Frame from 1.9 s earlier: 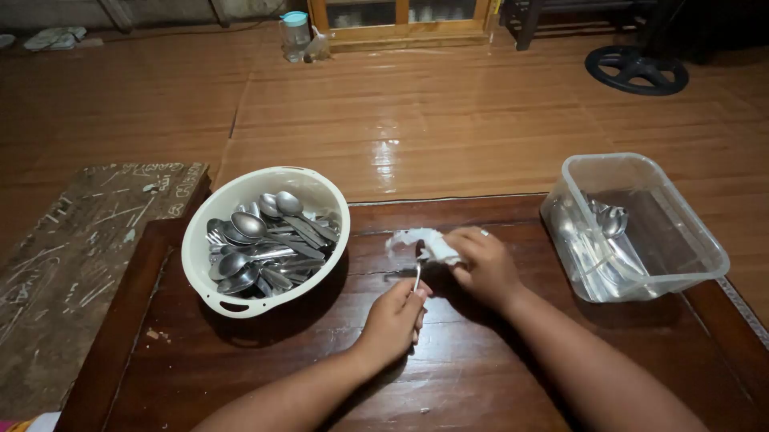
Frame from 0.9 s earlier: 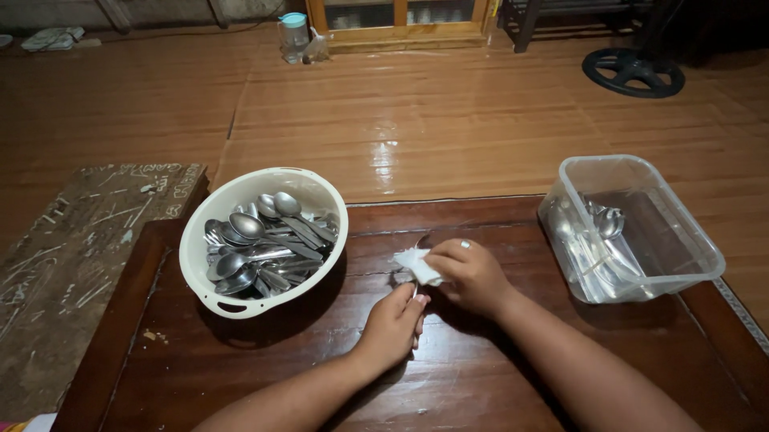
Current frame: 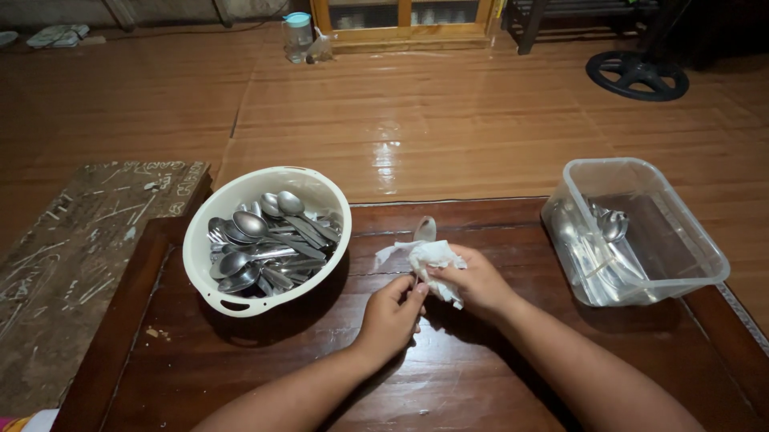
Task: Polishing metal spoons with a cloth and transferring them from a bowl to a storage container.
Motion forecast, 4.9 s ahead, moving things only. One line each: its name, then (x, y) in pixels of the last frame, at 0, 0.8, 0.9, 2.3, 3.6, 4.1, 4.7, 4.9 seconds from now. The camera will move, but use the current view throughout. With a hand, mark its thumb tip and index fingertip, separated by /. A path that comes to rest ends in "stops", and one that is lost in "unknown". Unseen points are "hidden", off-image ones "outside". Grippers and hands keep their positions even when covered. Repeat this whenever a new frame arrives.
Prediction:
white cloth: (433, 260) (447, 328) (448, 325) (439, 241) (436, 244) (423, 259) (427, 262) (431, 261)
metal spoon: (421, 264) (443, 323) (443, 322) (427, 271) (427, 274) stops
left hand: (422, 291)/(427, 297) (426, 306)/(435, 308) (424, 303)/(431, 304) (407, 283)/(424, 292) (406, 281)/(426, 295) (413, 287)/(421, 293) (421, 300)/(416, 285) (421, 300)/(417, 283)
right hand: (438, 273)/(425, 261) (473, 348)/(466, 344) (472, 341)/(466, 337) (457, 259)/(446, 236) (458, 261)/(446, 239) (450, 275)/(439, 251) stops

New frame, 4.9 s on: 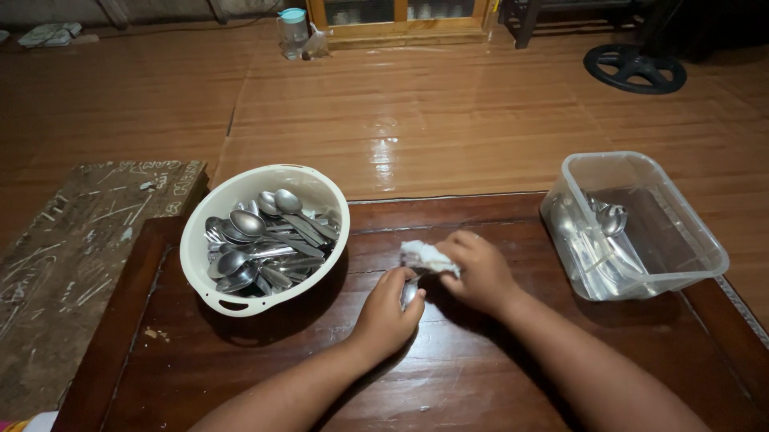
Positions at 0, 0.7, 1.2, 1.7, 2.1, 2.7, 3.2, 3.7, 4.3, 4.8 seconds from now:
white cloth: (429, 257) (420, 268) (418, 269) (422, 260) (417, 264) (436, 239) (433, 243) (428, 246) (416, 263) (413, 264)
right hand: (445, 273)/(435, 250) (431, 279)/(422, 259) (426, 284)/(425, 259) (438, 275)/(434, 248) (431, 279)/(426, 256) (454, 256)/(446, 236) (449, 258)/(439, 239) (447, 263)/(437, 242) (431, 280)/(424, 257) (426, 280)/(422, 255)

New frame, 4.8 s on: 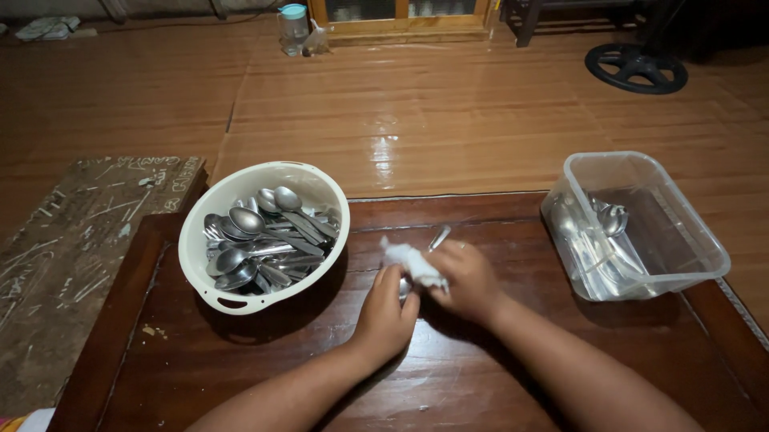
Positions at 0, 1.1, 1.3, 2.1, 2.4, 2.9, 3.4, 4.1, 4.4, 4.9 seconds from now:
white cloth: (415, 263) (435, 236) (416, 265) (438, 241) (419, 260) (418, 258) (423, 251) (428, 246) (430, 242) (435, 238)
right hand: (428, 279)/(423, 254) (454, 258)/(445, 233) (427, 280)/(422, 257) (453, 260)/(442, 233) (438, 278)/(428, 251) (436, 271)/(432, 248) (441, 265)/(436, 240) (441, 266)/(434, 246) (452, 259)/(443, 235) (452, 254)/(443, 232)

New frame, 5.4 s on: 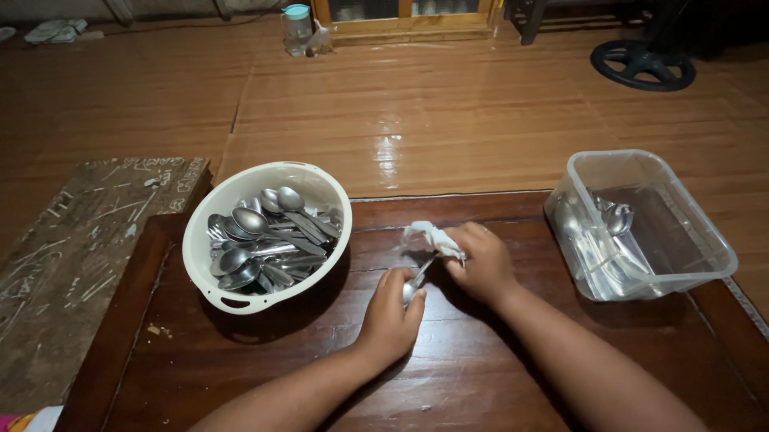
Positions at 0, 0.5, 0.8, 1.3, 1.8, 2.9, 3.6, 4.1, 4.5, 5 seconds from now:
white cloth: (437, 240) (432, 243) (416, 264) (429, 248) (424, 254) (437, 239) (417, 262) (418, 261) (431, 248) (430, 254)
right hand: (453, 259)/(444, 234) (451, 264)/(443, 239) (435, 283)/(430, 256) (447, 264)/(438, 242) (446, 268)/(437, 245) (454, 258)/(446, 234) (434, 276)/(425, 256) (435, 280)/(426, 255) (447, 267)/(438, 242) (441, 269)/(434, 247)

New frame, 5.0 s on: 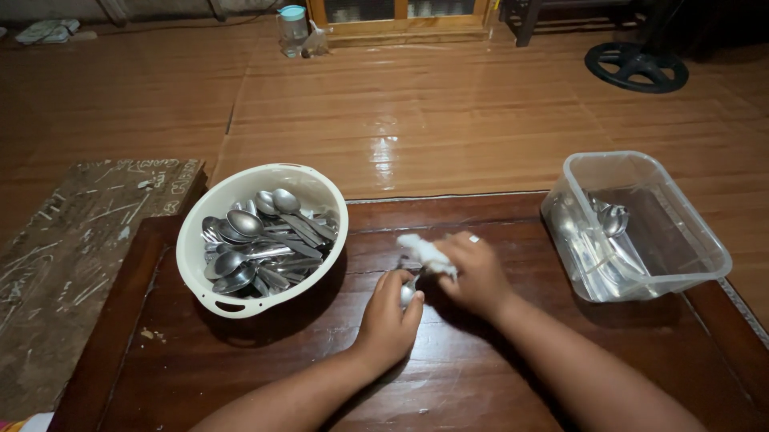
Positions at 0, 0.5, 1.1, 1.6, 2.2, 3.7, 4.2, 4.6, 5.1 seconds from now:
white cloth: (428, 254) (471, 220) (430, 250) (443, 231) (439, 287) (453, 188) (433, 184) (526, 115) (396, 172)
metal spoon: (423, 270) (434, 257) (426, 276) (432, 275) (434, 290) (435, 186) (427, 185) hidden hidden
left hand: (417, 298)/(414, 281) (416, 293)/(418, 280) (411, 288)/(425, 293) (413, 284)/(427, 304) (421, 297)/(415, 307) (431, 186)/(420, 193) (425, 187)/(406, 197) (339, 157)/(311, 157) (260, 199)/(263, 200)
right hand: (439, 269)/(431, 247) (476, 241)/(474, 218) (445, 263)/(442, 242) (462, 252)/(453, 231) (454, 298)/(440, 279) (446, 211)/(457, 196) (437, 204)/(446, 195) (560, 138)/(562, 130) (428, 182)/(425, 170)

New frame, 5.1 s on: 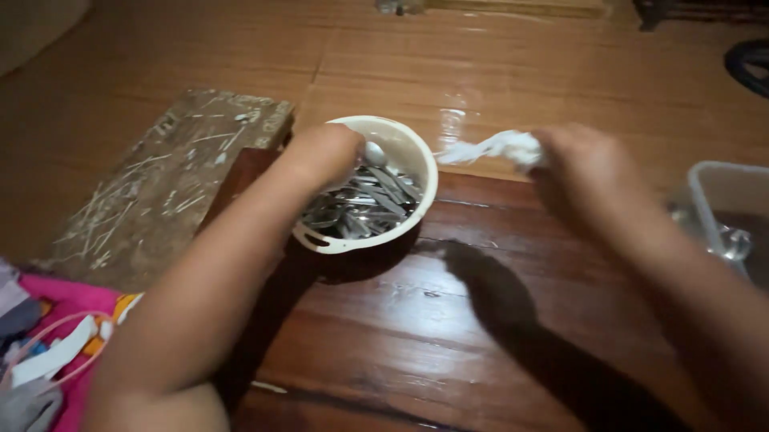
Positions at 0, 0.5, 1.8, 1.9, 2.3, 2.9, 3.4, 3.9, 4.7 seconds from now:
white cloth: (502, 148) (390, 182) (430, 201) (444, 213) (473, 252) (508, 264) (504, 273) (512, 256) (512, 254)
metal spoon: (348, 190) (348, 190) (328, 187) (332, 182) (395, 200) (500, 229) (466, 232) (494, 269) (498, 271)
left hand: (350, 161)/(352, 162) (349, 188)/(354, 190) (322, 175)/(321, 179) (331, 168)/(328, 173) (448, 214)/(444, 215) (507, 236)/(491, 175) (474, 226)/(484, 240) (487, 273)/(498, 275) (496, 286)/(502, 291)
right hand: (537, 162)/(533, 149) (416, 203)/(411, 178) (445, 223)/(442, 205) (457, 232)/(444, 212) (482, 270)/(464, 244) (514, 285)/(504, 263) (506, 291)/(498, 273) (526, 277)/(518, 248) (528, 276)/(515, 248)

